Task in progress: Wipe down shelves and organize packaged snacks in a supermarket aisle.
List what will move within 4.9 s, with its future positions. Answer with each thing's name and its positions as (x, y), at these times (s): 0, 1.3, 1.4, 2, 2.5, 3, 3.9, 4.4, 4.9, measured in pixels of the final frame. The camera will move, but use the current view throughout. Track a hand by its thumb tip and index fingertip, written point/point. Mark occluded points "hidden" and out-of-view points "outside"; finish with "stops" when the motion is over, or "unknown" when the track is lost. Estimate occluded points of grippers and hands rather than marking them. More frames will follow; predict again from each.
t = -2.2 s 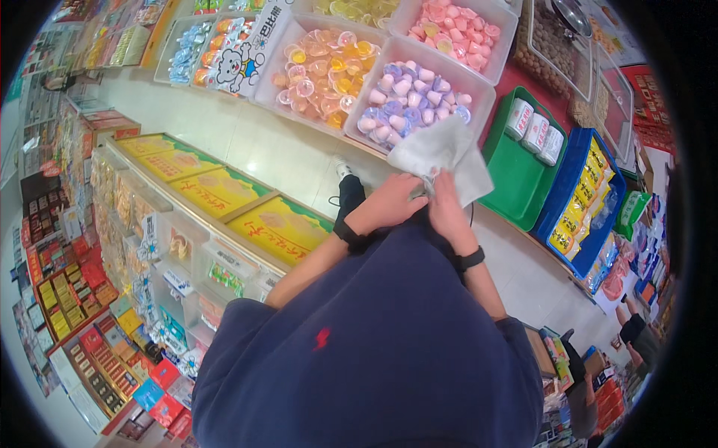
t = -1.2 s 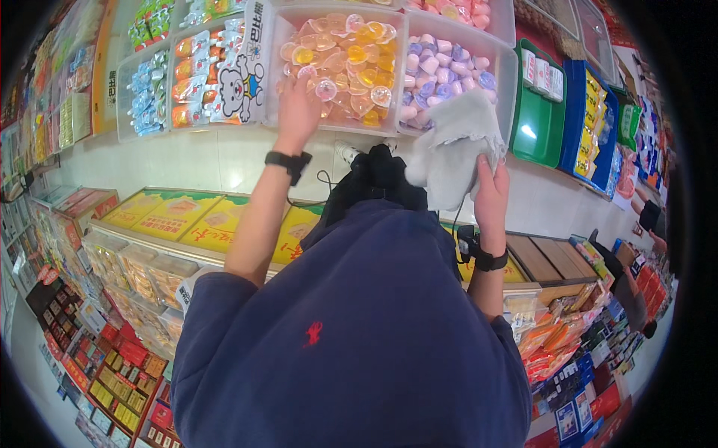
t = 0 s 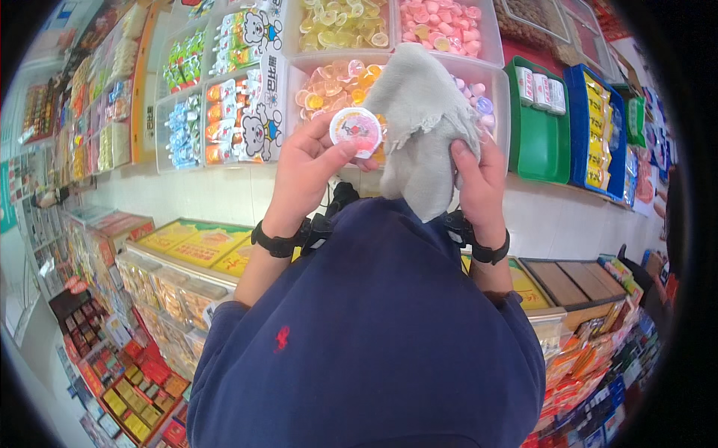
light grey cleaning cloth: (420, 125) (367, 154) (373, 154) (435, 148) (364, 151) (329, 173) (282, 164) (383, 144) (366, 133)
peach-pink jelly cup: (356, 132) (341, 150) (346, 151) (324, 124) hidden hidden hidden hidden hidden
yellow-green jelly cup: hidden hidden hidden hidden hidden hidden (348, 31) (411, 165) (388, 157)
left hand: (356, 140)/(360, 114) (344, 155)/(358, 127) (351, 155)/(359, 126) (324, 126)/(324, 119) (334, 130)/(346, 110) (321, 180)/(328, 161) (279, 166)/(256, 126) (382, 180)/(394, 123) (384, 158)/(378, 119)
right hand: (452, 141)/(444, 120) (364, 154)/(375, 128) (374, 153)/(380, 135) (455, 133)/(452, 122) (385, 147)/(379, 131) (351, 8)/(350, 11) (355, 25)/(362, 27) (425, 141)/(422, 136) (417, 145)/(398, 135)

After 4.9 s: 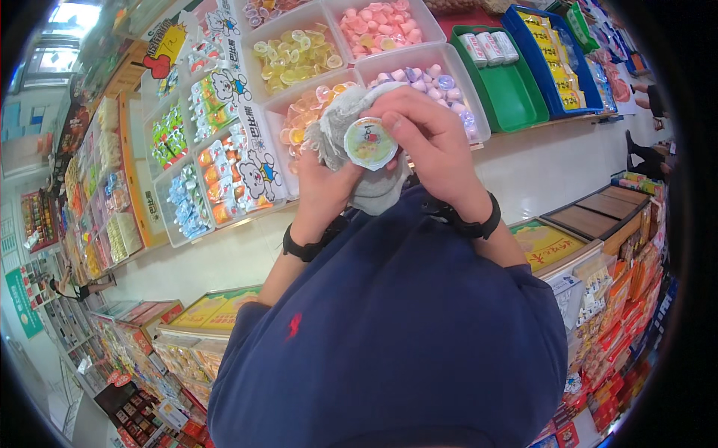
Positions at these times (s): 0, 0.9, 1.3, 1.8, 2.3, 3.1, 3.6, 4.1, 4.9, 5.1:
light grey cleaning cloth: (346, 134) (360, 130) (363, 128) (338, 159) (281, 229) (302, 196) (430, 181) (421, 144) (385, 143) (407, 141)
yellow-green jelly cup: (370, 143) (394, 146) (394, 146) (359, 130) (293, 56) hidden hidden hidden hidden hidden
left hand: (369, 149)/(351, 120) (387, 150)/(361, 112) (395, 150)/(368, 111) (344, 145)/(321, 123) (273, 233)/(262, 219) (298, 198)/(289, 169) (431, 189)/(437, 154) (392, 137)/(398, 131) (325, 158)/(316, 116) (333, 145)/(340, 111)
right hand: (386, 117)/(368, 117) (412, 119)/(397, 120) (403, 114)/(393, 120) (366, 122)/(349, 108) (285, 54)/(284, 49) (368, 133)/(371, 144) (451, 202)/(447, 204) (448, 143)/(437, 131) (445, 142)/(430, 128) (457, 135)/(447, 121)

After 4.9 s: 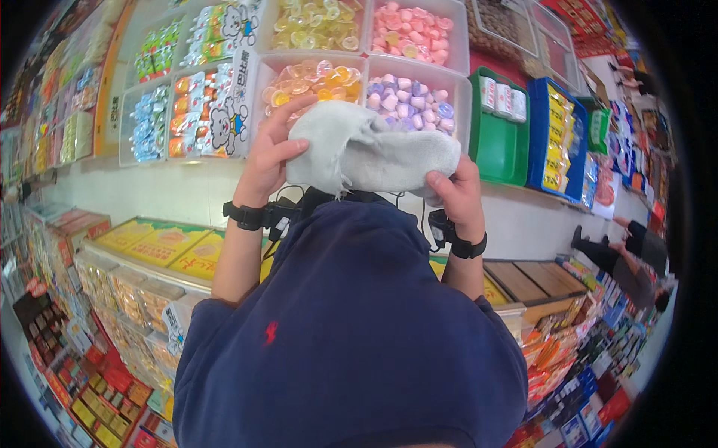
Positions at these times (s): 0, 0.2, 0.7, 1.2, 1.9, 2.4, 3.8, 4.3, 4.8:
light grey cleaning cloth: (368, 151) (389, 158) (411, 188) (415, 181) (470, 168) (481, 189) (327, 188) (336, 194) (357, 206)
left hand: (304, 141)/(313, 94) (317, 131)/(338, 99) (370, 152)/(376, 144) (357, 130)/(387, 128) (429, 193)/(448, 117) (416, 187)/(420, 162) (283, 148)/(337, 138) (241, 169)/(272, 154) (299, 168)/(313, 163)
right hand: (425, 176)/(417, 156) (439, 176)/(435, 158) (450, 189)/(442, 176) (442, 199)/(445, 166) (415, 226)/(418, 189) (411, 224)/(444, 200) (400, 171)/(384, 163) (421, 156)/(406, 147) (423, 187)/(415, 174)

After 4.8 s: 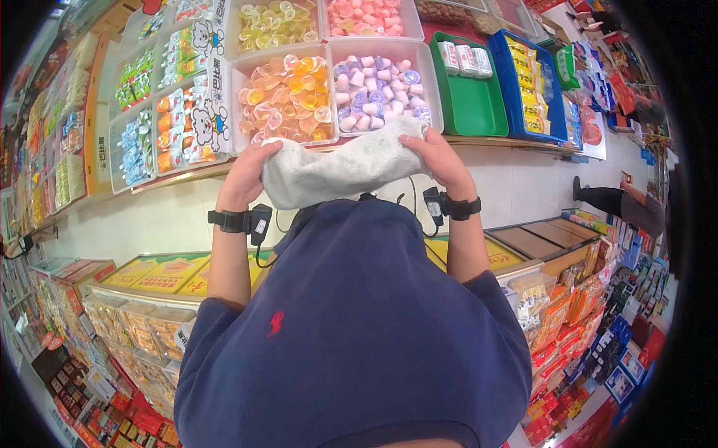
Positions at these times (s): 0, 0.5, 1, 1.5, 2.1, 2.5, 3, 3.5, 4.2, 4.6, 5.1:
light grey cleaning cloth: (342, 168) (360, 141) (359, 89) (383, 89) (411, 85) (404, 88) (394, 124) (387, 133) (383, 165) (387, 128) (388, 131)
left hand: (279, 143)/(292, 138) (272, 124)/(276, 110) (279, 68)/(287, 58) (251, 50)/(263, 36) (256, 48)/(270, 32) (249, 45)/(273, 33) (241, 77)/(257, 64) (251, 90)/(263, 78) (303, 141)/(314, 141) (365, 140)/(363, 124) (372, 142)/(373, 126)
right hand: (401, 134)/(391, 127) (444, 128)/(436, 118) (439, 58)/(429, 45) (489, 79)/(492, 55) (559, 99)/(564, 88) (544, 68)/(551, 67) (515, 144)/(535, 139) (503, 151)/(508, 141) (447, 151)/(451, 141) (398, 134)/(402, 116) (405, 140)/(405, 121)

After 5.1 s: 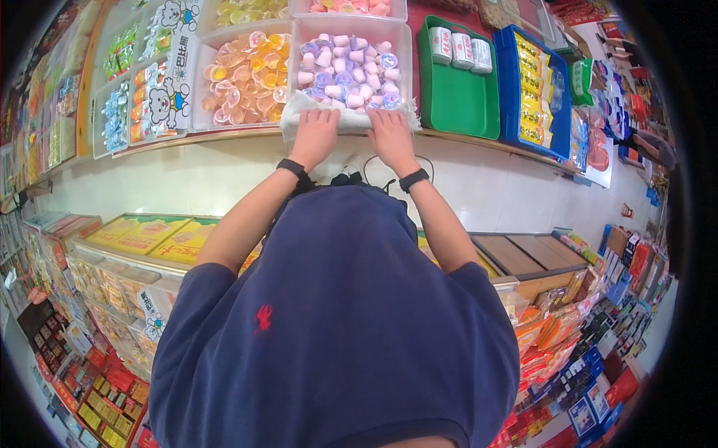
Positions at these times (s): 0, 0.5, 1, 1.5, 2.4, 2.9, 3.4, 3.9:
light grey cleaning cloth: (351, 116) (347, 118) (287, 118) (226, 136) (215, 149) (273, 125) (344, 127) (413, 154)
left hand: (333, 127)/(336, 109) (333, 121)/(335, 113) (273, 132)/(275, 127) (216, 152)/(217, 149) (200, 157)/(203, 155) (268, 143)/(269, 130) (327, 141)/(326, 134) (406, 154)/(403, 148)
right hand: (370, 128)/(371, 107) (355, 125)/(360, 109) (298, 130)/(297, 105) (239, 144)/(225, 122) (217, 142)/(203, 129) (291, 129)/(275, 109) (348, 137)/(337, 118) (430, 165)/(431, 149)

